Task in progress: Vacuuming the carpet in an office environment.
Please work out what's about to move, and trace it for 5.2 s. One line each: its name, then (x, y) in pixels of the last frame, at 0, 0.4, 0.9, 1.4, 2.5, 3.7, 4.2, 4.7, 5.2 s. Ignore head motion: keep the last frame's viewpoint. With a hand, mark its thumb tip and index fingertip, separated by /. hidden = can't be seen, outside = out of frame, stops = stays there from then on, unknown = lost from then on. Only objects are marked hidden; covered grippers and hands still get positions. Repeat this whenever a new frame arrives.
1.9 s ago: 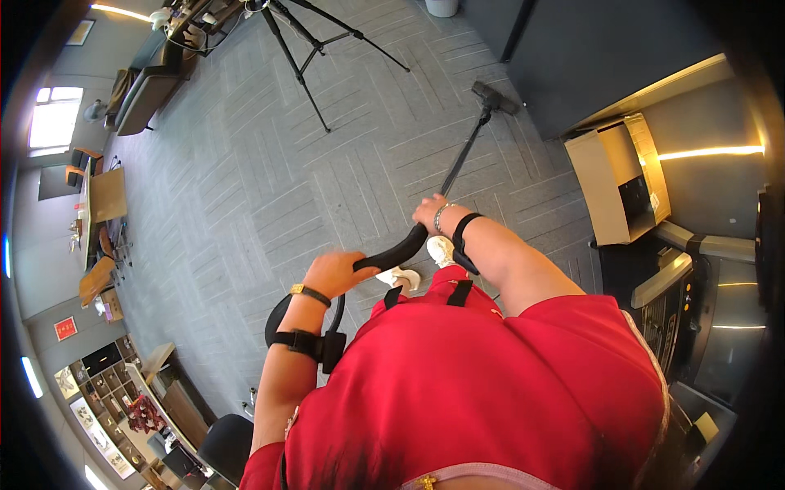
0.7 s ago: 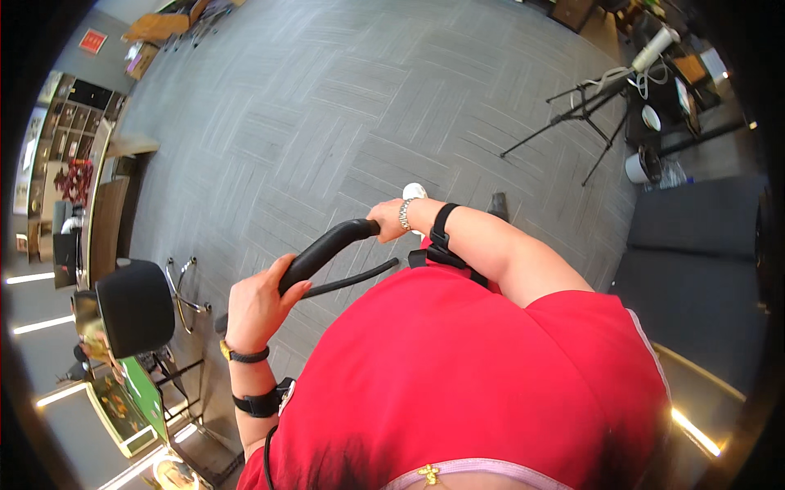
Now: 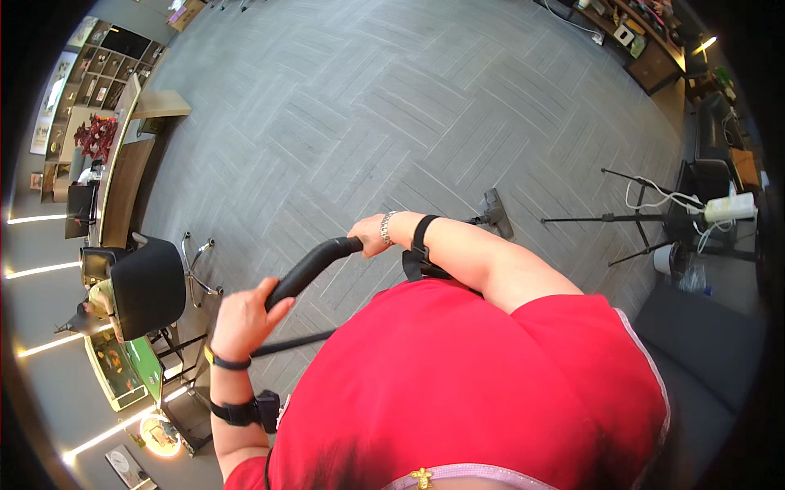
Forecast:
vacuum wand with black hose and floor head: (352, 245) (365, 199) (314, 228) (325, 267) (271, 166) (265, 156) (288, 133) (306, 51) (297, 180)
left hand: (292, 303)/(276, 288) (285, 229)/(275, 208) (259, 280)/(250, 254) (312, 319)/(304, 310) (271, 191)/(264, 187) (267, 190)/(263, 187) (289, 166)/(281, 158) (314, 62)/(307, 62) (282, 92)/(277, 84)
right hand: (368, 252)/(363, 250) (374, 218)/(367, 211) (340, 235)/(334, 237) (346, 258)/(334, 264) (516, 246)/(516, 249) (283, 202)/(272, 208) (399, 162)/(397, 161) (374, 93)/(372, 92) (291, 83)/(295, 78)

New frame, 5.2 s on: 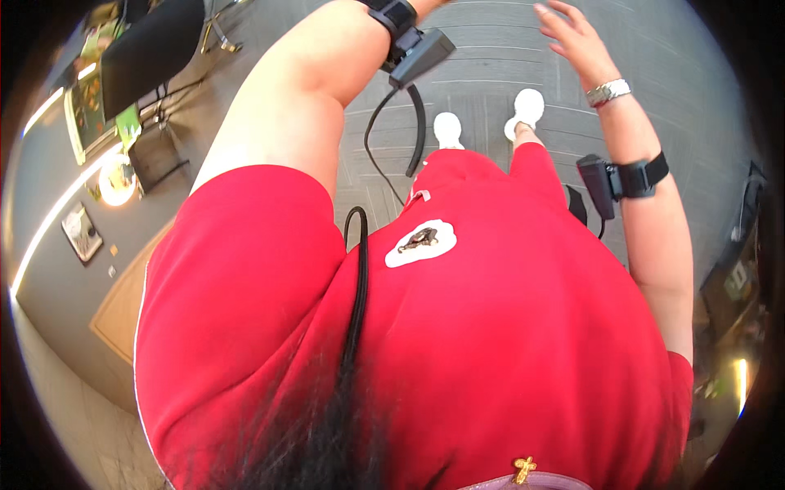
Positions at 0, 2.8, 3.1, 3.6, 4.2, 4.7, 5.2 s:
vacuum wand with black hose and floor head: (418, 116) (484, 10) (472, 10) outside outside (326, 90) outside
left hand: outside (264, 192)/(274, 184) (367, 85)/(368, 47) outside outside (299, 138)/(291, 115) outside
right hand: (535, 17)/(543, 4) (444, 38)/(453, 46) (426, 41)/(437, 52) outside (577, 48)/(578, 50) (489, 33)/(494, 35) outside

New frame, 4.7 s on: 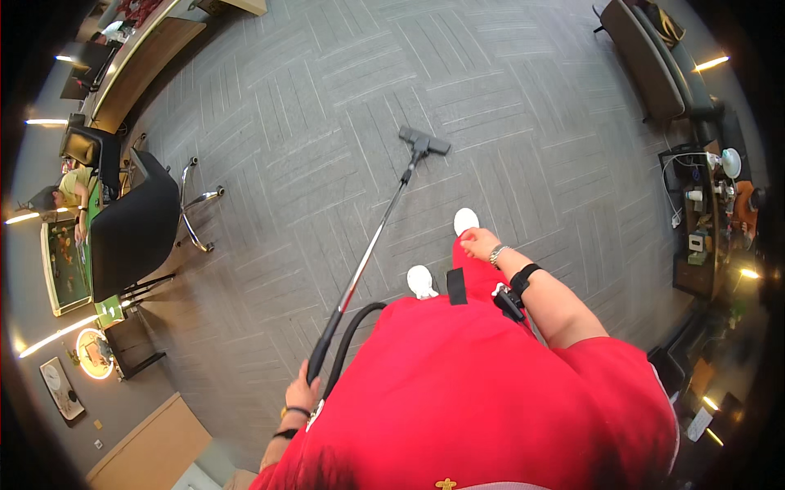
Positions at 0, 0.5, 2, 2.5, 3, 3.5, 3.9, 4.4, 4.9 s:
vacuum wand with black hose and floor head: (331, 327) (383, 176) (301, 150) (403, 36) (443, 19) (320, 71) (340, 59) (477, 39) (542, 49)
left hand: (320, 377)/(305, 356) (363, 243)/(351, 213) (251, 180)/(258, 165) (365, 28)/(370, 27) (409, 1)/(418, 2) (250, 61)/(263, 49) (275, 49)/(281, 43) (442, 5)/(441, 6) (520, 12)/(519, 14)
right hand: (463, 243)/(465, 242) (425, 184)/(414, 163) (325, 160)/(318, 163) (412, 54)/(403, 51) (445, 36)/(440, 31) (324, 92)/(329, 88) (347, 84)/(347, 80) (475, 61)/(471, 58) (537, 69)/(535, 63)

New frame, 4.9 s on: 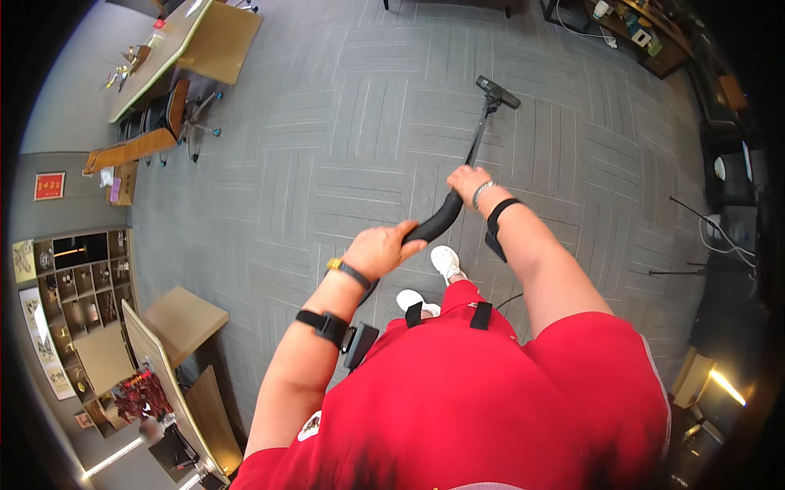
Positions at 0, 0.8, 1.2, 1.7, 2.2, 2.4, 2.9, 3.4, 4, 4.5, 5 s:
vacuum wand with black hose and floor head: (455, 198) (323, 317) (340, 276) (431, 125) (409, 105) (345, 131) (281, 263) (320, 172) (428, 60) (372, 114) (283, 193)
left hand: (420, 245)/(412, 228) (287, 375)/(282, 361) (297, 330)/(295, 317) (387, 142)/(382, 140) (364, 123)/(359, 117) (295, 161)/(292, 155) (236, 320)/(239, 306) (270, 204)/(271, 199) (380, 61)/(378, 66) (309, 111)/(316, 109) (203, 215)/(209, 201)
right hand: (463, 195)/(452, 188) (348, 315)/(342, 310) (366, 272)/(360, 272) (444, 137)/(437, 130) (423, 117)/(417, 112) (362, 140)/(358, 137) (300, 267)/(294, 269) (345, 178)/(337, 176) (441, 83)/(433, 76) (387, 137)/(384, 130) (303, 213)/(302, 205)

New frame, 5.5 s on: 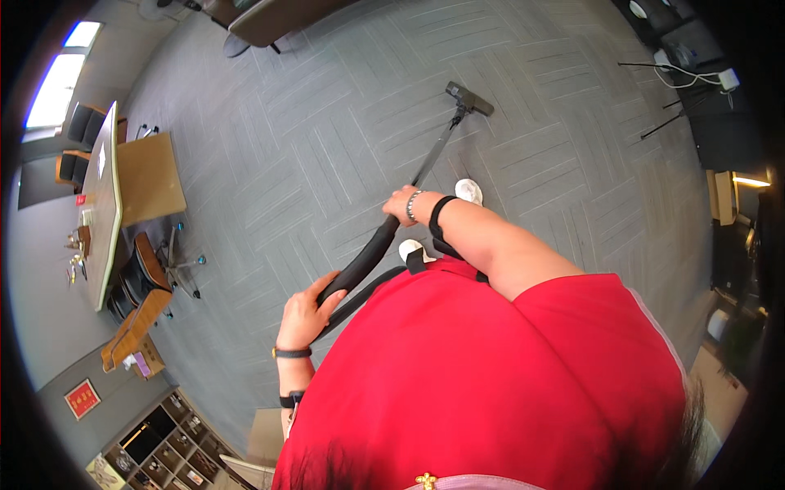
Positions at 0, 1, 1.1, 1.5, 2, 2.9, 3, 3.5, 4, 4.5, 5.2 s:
vacuum wand with black hose and floor head: (391, 223) (486, 139) (470, 163) (413, 282) (415, 305) (524, 252) (515, 261) (439, 384) (452, 391) (522, 353) (554, 329)
left hand: (344, 293)/(336, 277) (467, 165)/(457, 152) (444, 200)/(437, 183) (374, 357)/(366, 333) (368, 382)/(361, 363) (522, 304)/(514, 283) (511, 317)/(503, 296) (417, 457)/(407, 441) (419, 469)/(407, 456) (510, 429)/(498, 418) (547, 387)/(538, 372)
right hand: (410, 219)/(398, 217) (483, 147)/(472, 138) (468, 175)/(459, 161) (423, 280)/(413, 269) (423, 300)/(411, 294) (513, 244)/(503, 232) (506, 256)/(496, 244) (442, 378)/(432, 366) (454, 384)/(444, 375) (520, 340)/(512, 336) (545, 314)/(536, 304)

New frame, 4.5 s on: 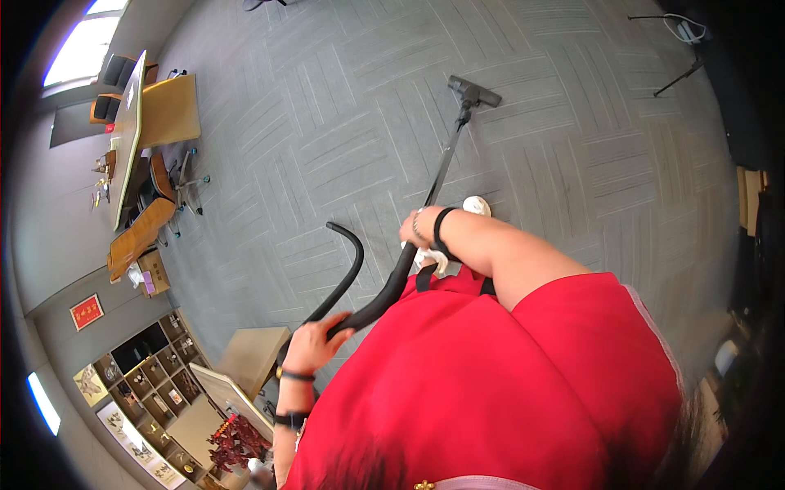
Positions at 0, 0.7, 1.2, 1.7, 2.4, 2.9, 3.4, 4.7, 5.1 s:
vacuum wand with black hose and floor head: (408, 251) (461, 235) (402, 342) (457, 276) (532, 223) (419, 318) (427, 308) (431, 307) (402, 328)
left hand: (353, 332)/(348, 315) (421, 295)/(416, 274) (364, 408)/(360, 392) (413, 342)/(407, 324) (498, 272)/(499, 248) (372, 380)/(366, 361) (372, 367)/(366, 352) (382, 362)/(374, 343) (338, 391)/(329, 373)
right hand: (425, 246)/(421, 243) (470, 227)/(458, 213) (415, 327)/(411, 323) (464, 262)/(454, 258) (529, 214)/(520, 198) (429, 310)/(421, 299) (440, 297)/(428, 293) (438, 302)/(433, 290) (415, 316)/(408, 311)

